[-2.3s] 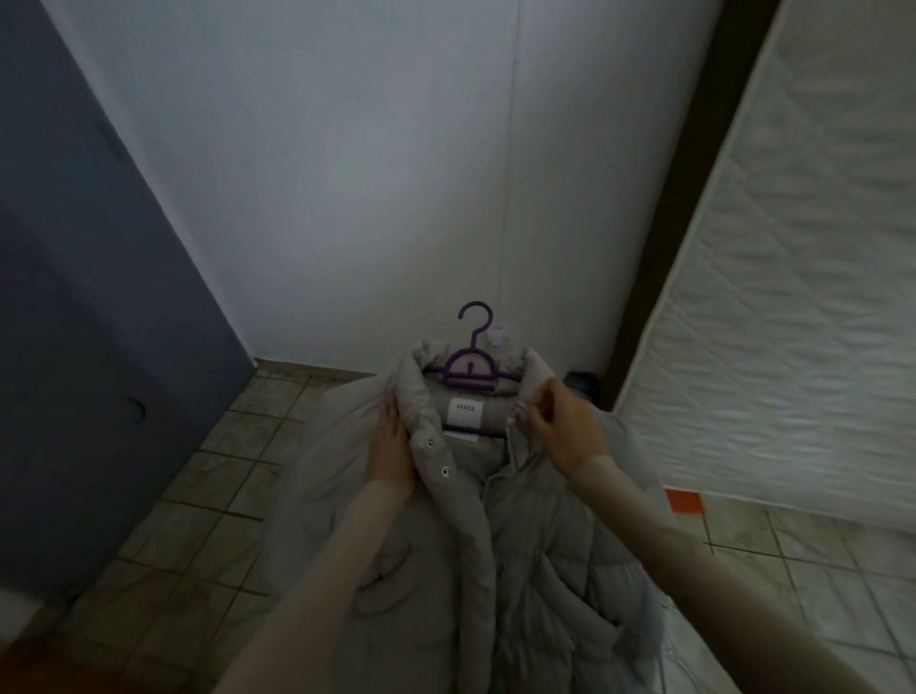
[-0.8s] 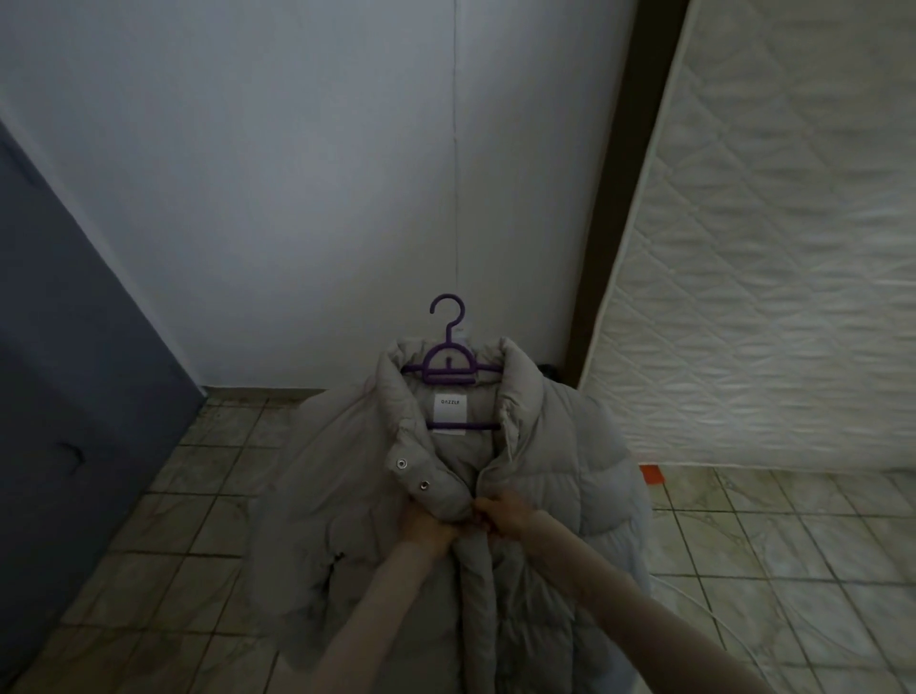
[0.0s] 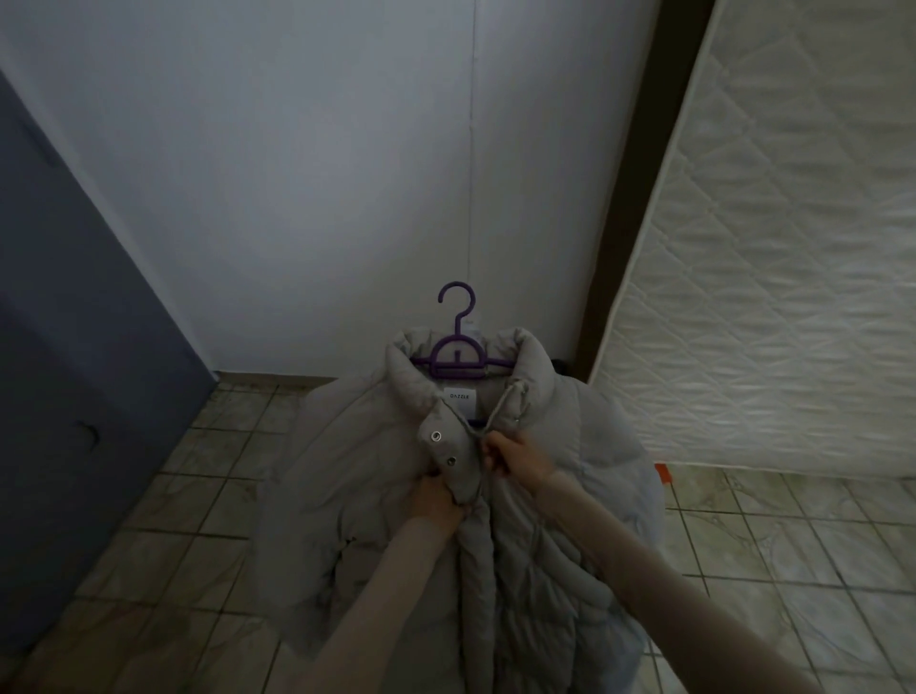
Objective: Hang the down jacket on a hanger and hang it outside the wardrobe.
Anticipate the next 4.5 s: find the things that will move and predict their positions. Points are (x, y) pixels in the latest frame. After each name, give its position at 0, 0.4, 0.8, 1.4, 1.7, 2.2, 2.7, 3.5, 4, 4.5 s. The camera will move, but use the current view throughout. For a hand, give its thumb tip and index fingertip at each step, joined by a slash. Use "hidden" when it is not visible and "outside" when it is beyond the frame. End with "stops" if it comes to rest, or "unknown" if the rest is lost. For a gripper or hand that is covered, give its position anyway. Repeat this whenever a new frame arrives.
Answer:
grey down jacket on a purple hanger: (467, 522) (468, 524) (466, 522) (470, 525) (471, 527) (474, 519) (477, 517) (479, 507) stops
left hand: (473, 490)/(459, 477) (486, 462)/(461, 464) (482, 490)/(469, 476) (473, 446)/(450, 416) (465, 438)/(476, 429) (483, 435)/(479, 444) (491, 445)/(494, 428) (505, 432)/(496, 423) (491, 450)/(499, 426) (489, 452)/(501, 431)
right hand: (486, 436)/(485, 456) (483, 428)/(487, 451) (485, 388)/(486, 410) (503, 408)/(492, 425) (515, 432)/(518, 429) (510, 412)/(514, 411) (523, 413)/(522, 412) (517, 416)/(519, 414) (506, 432)/(519, 420) (512, 431)/(524, 421)

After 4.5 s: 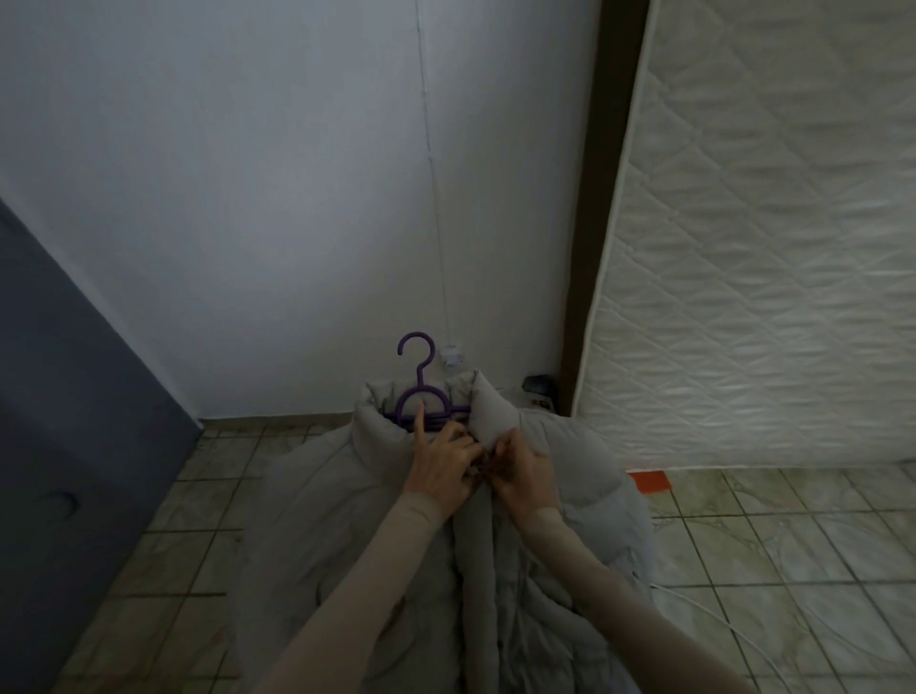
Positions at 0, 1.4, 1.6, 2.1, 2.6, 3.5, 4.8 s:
grey down jacket on a purple hanger: (452, 555) (450, 561) (453, 562) (454, 559) (454, 562) (442, 535) (457, 674)
left hand: (464, 493)/(474, 470) (456, 458)/(463, 443) (467, 450)/(470, 424) (469, 446)/(460, 436) (469, 441)/(454, 430) (382, 425)/(348, 382) (352, 499)/(319, 525)
right hand: (486, 469)/(497, 458) (475, 441)/(468, 429) (474, 441)/(470, 428) (529, 437)/(530, 402) (527, 440)/(527, 405) (435, 402)/(444, 386) (447, 467)/(459, 463)

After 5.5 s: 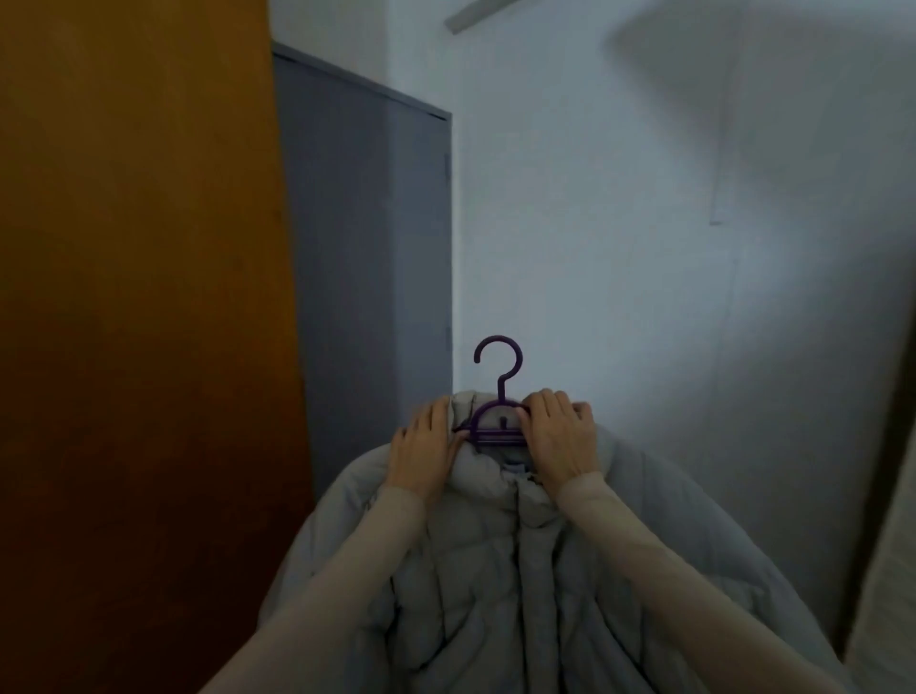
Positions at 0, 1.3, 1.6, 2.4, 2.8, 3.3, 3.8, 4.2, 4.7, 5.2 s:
grey down jacket on a purple hanger: (522, 580) outside outside hidden outside outside outside stops
left hand: (464, 419)/(443, 387) outside unknown
right hand: (523, 402)/(531, 414) outside outside unknown

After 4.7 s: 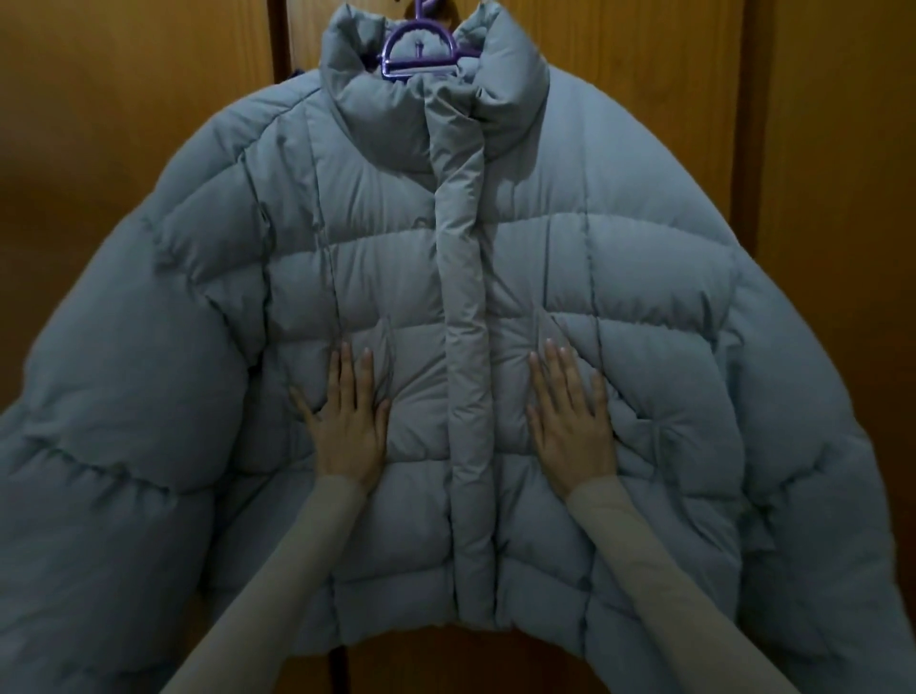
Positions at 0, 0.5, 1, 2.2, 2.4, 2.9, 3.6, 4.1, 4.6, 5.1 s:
grey down jacket on a purple hanger: (451, 358) (451, 358) (465, 338) (492, 357) (463, 368) (400, 349) (392, 338) (392, 348) (392, 348) (421, 354)
left hand: (381, 396)/(360, 347) (554, 340)/(542, 291) (685, 404)/(661, 340) (637, 385)/(643, 348) (620, 334)/(660, 379) (558, 422)/(525, 415) (524, 441)/(511, 381) (539, 538)/(532, 481) (534, 595)/(549, 528) (262, 537)/(241, 468)
right hand: (537, 393)/(542, 348) (688, 364)/(675, 323) (727, 457)/(800, 381) (842, 547)/(838, 460) (734, 622)/(699, 497) (600, 516)/(615, 431) (528, 537)/(552, 473) (558, 586)/(572, 532) (587, 626)/(579, 556) (573, 564)/(604, 531)

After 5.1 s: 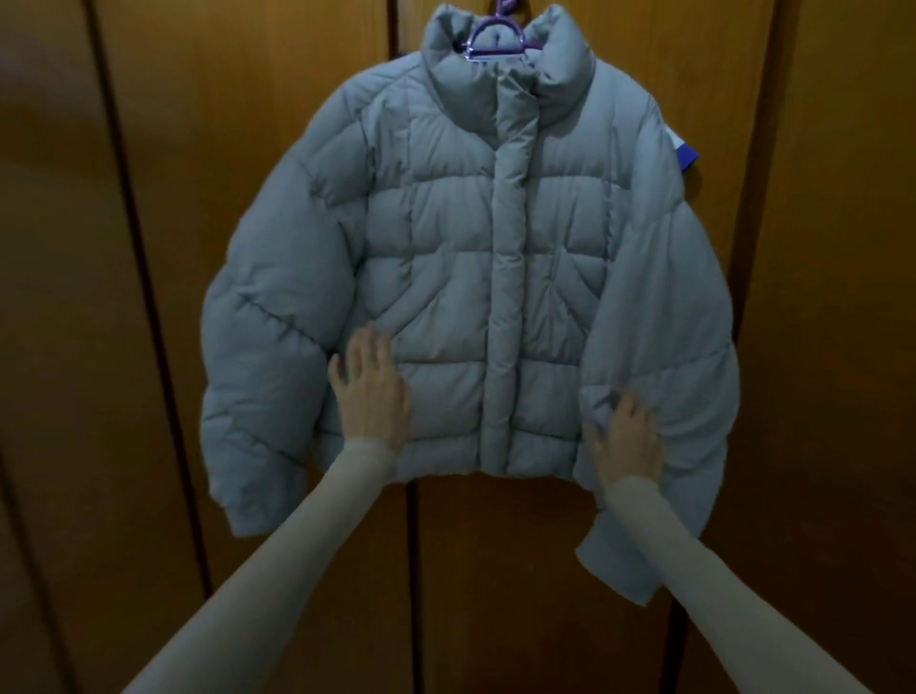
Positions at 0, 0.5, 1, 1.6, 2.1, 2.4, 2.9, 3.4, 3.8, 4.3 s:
grey down jacket on a purple hanger: (494, 279) (488, 286) (466, 294) (474, 277) (477, 272) (474, 275) (473, 284) (502, 274) stops
left hand: (398, 382)/(384, 340) (262, 341)/(257, 335) (395, 294)/(389, 288) (440, 374)/(421, 334) (442, 365)/(426, 331) (444, 379)/(427, 342) (426, 394)/(422, 348) (440, 427)/(418, 373) (460, 476)/(455, 425) (477, 656)/(476, 614)
right hand: (594, 423)/(617, 404) (484, 358)/(482, 363) (473, 383)/(472, 381) (495, 385)/(493, 382) (496, 393)/(504, 364) (494, 401)/(507, 391) (509, 419)/(504, 374) (552, 446)/(551, 396) (557, 483)/(541, 458) (543, 681)/(529, 645)

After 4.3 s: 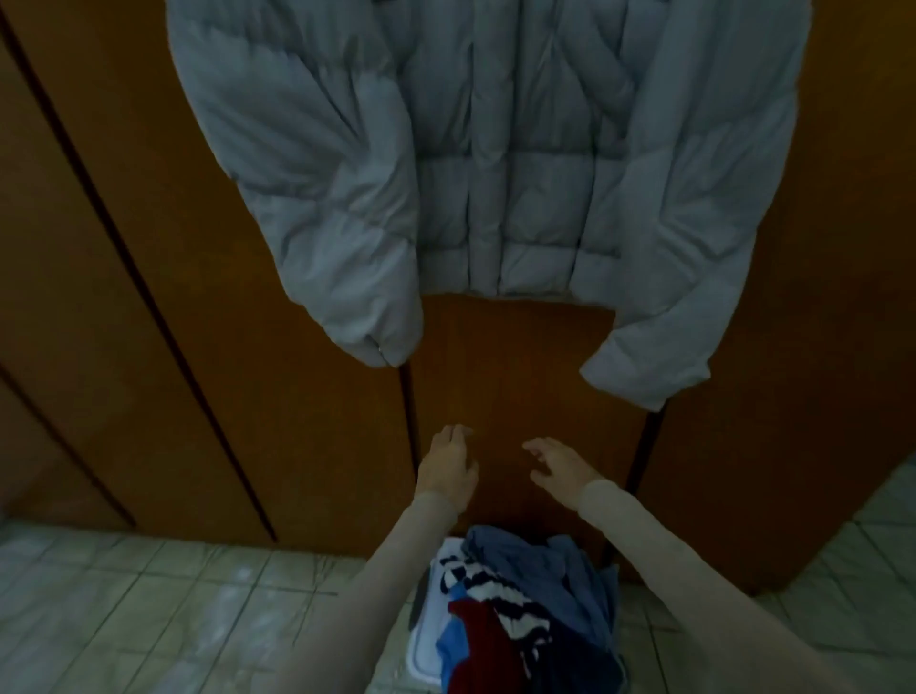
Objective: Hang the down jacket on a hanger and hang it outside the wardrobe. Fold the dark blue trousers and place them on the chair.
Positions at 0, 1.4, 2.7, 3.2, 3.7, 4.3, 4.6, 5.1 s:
pile of mixed clothes: (527, 618) (527, 627) (707, 613) (732, 643) (695, 687) (695, 683) (694, 685) (692, 691)
right hand: (531, 469)/(519, 444) (521, 598)/(540, 562) (757, 579)/(779, 563) (767, 625)/(796, 608) outside/(735, 690) outside/(759, 682) outside/(740, 678) outside

